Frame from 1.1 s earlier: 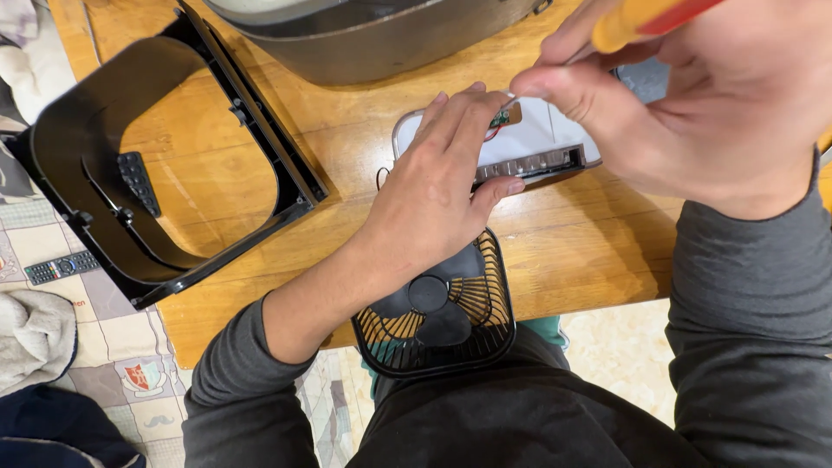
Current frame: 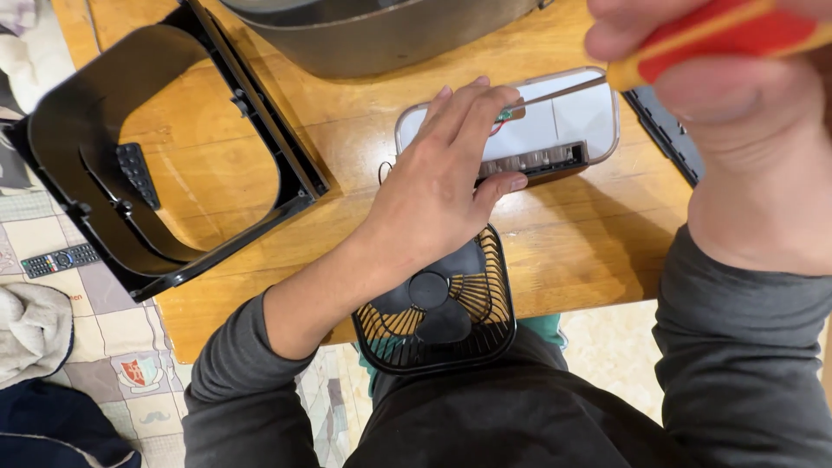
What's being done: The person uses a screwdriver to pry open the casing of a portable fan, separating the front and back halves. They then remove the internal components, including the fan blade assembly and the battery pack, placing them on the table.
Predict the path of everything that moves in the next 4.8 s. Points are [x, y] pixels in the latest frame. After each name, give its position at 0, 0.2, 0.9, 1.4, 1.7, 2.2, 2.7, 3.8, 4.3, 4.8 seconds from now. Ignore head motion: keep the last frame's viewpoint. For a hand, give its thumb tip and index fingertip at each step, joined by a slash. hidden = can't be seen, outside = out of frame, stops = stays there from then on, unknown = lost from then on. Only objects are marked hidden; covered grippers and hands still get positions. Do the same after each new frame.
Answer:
red and yellow screwdriver: [627, 74] [634, 38] [619, 31] [643, 56] [650, 43] [664, 30] [629, 33] [612, 40] [633, 14] [616, 11]
right hand: [676, 66]/[606, 40] [692, 59]/[624, 31] [701, 60]/[763, 20] [681, 60]/[681, 37] [733, 55]/[751, 47] [751, 164]/[748, 131] [622, 165]/[618, 141] [541, 76]/[508, 70] [539, 71]/[532, 50] [543, 72]/[528, 58]

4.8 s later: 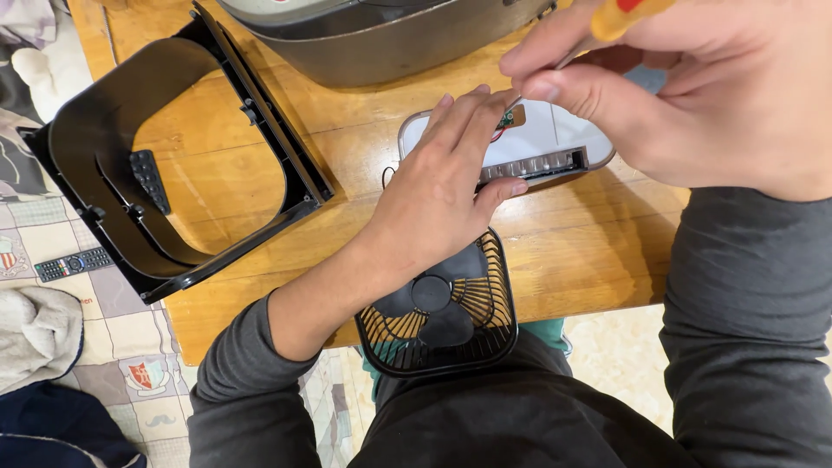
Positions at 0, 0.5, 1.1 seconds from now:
right hand: [540, 81]/[525, 67] [532, 79]/[520, 68] [543, 72]/[554, 93]

